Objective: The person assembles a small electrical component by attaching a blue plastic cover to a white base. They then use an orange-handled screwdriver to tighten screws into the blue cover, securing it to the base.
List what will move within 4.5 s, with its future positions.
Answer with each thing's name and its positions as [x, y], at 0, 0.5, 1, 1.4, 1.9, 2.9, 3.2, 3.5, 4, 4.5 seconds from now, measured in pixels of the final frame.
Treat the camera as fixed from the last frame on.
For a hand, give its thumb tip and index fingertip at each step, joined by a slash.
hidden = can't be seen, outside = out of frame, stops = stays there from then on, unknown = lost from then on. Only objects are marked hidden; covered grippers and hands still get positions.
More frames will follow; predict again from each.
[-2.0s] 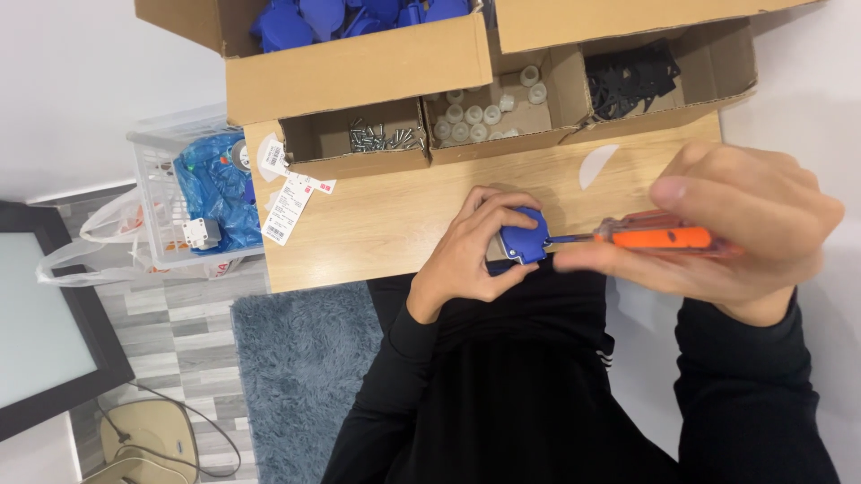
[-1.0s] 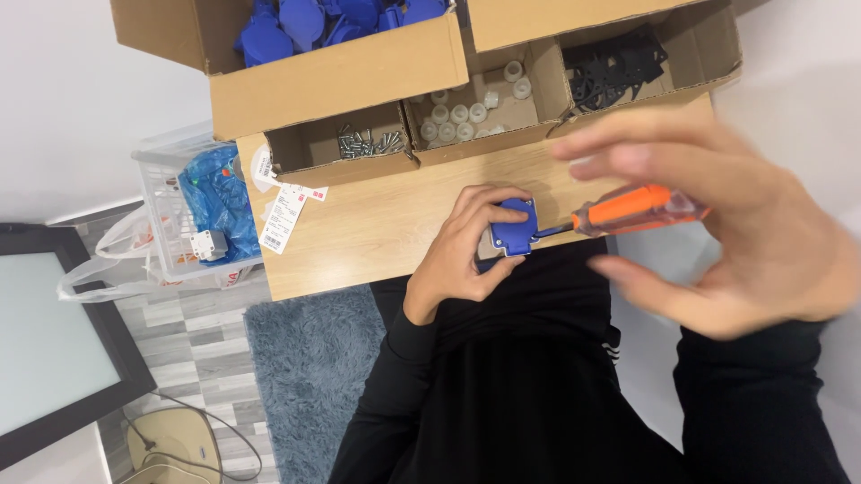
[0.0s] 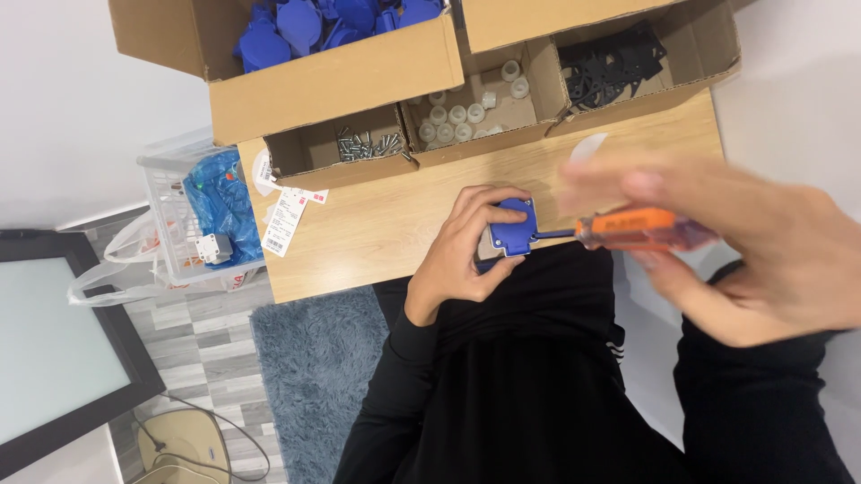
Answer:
white socket with blue cover: [511, 227] [512, 228] [512, 228] [512, 229] [513, 228] [516, 226] [514, 225] [511, 230] [495, 231] [490, 219]
orange-handled screwdriver: [595, 231] [592, 239] [591, 227] [592, 234] [595, 239] [586, 223] [641, 193] [682, 171] [603, 173] [550, 178]
left hand: [526, 255]/[523, 219] [526, 256]/[525, 220] [525, 255]/[522, 219] [525, 256]/[522, 220] [525, 256]/[524, 218] [532, 253]/[525, 217] [529, 254]/[523, 217] [532, 263]/[522, 210] [533, 256]/[498, 200] [506, 250]/[474, 196]
right hand: [642, 249]/[621, 178] [563, 250]/[613, 202] [562, 237]/[598, 189] [611, 261]/[597, 210] [529, 231]/[602, 198] [561, 240]/[629, 168] unknown

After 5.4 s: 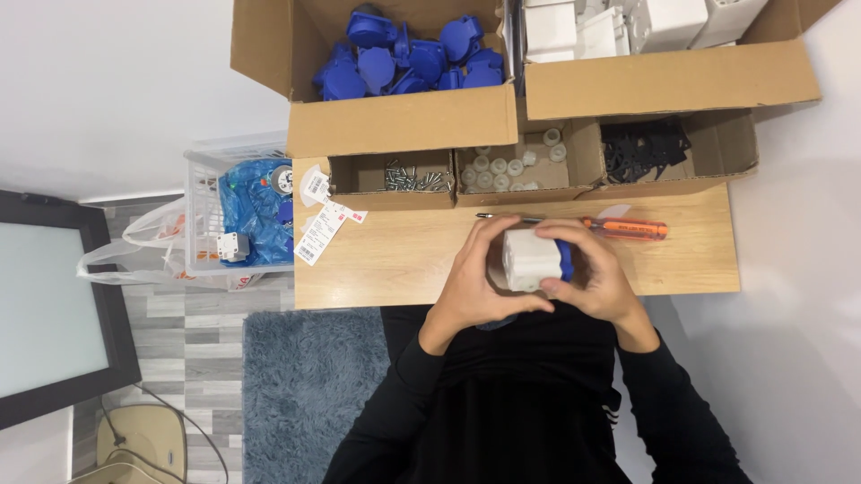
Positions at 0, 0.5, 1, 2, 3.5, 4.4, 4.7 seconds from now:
left hand: [549, 304]/[521, 221] [536, 289]/[526, 244] [542, 300]/[527, 240] [542, 285]/[527, 223] [545, 291]/[537, 243] [546, 292]/[534, 228] [545, 300]/[537, 238]
right hand: [537, 285]/[537, 232] [545, 283]/[542, 219] [549, 295]/[546, 221] [546, 286]/[546, 236] [547, 276]/[551, 223] [545, 292]/[540, 240] [558, 277]/[550, 218]

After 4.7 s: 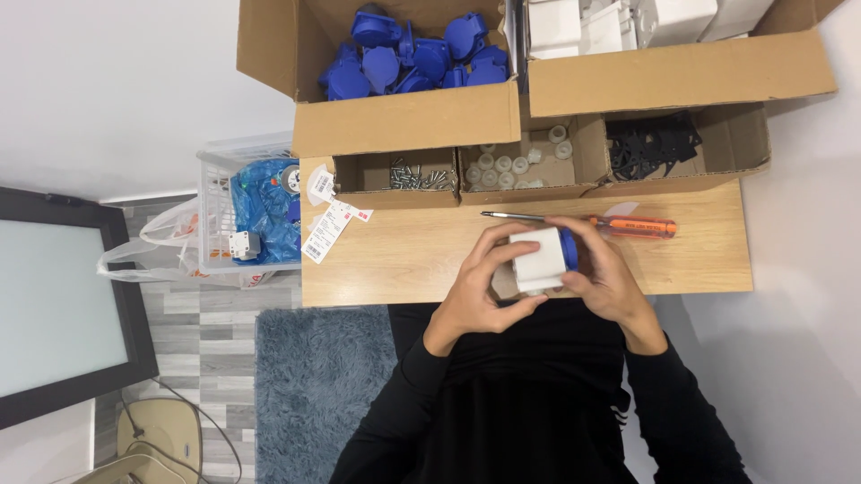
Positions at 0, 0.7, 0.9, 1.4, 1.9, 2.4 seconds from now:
right hand: [561, 275]/[554, 216] [552, 278]/[552, 228] [545, 291]/[551, 235] [547, 285]/[552, 230] [553, 285]/[551, 217] [547, 296]/[551, 223]

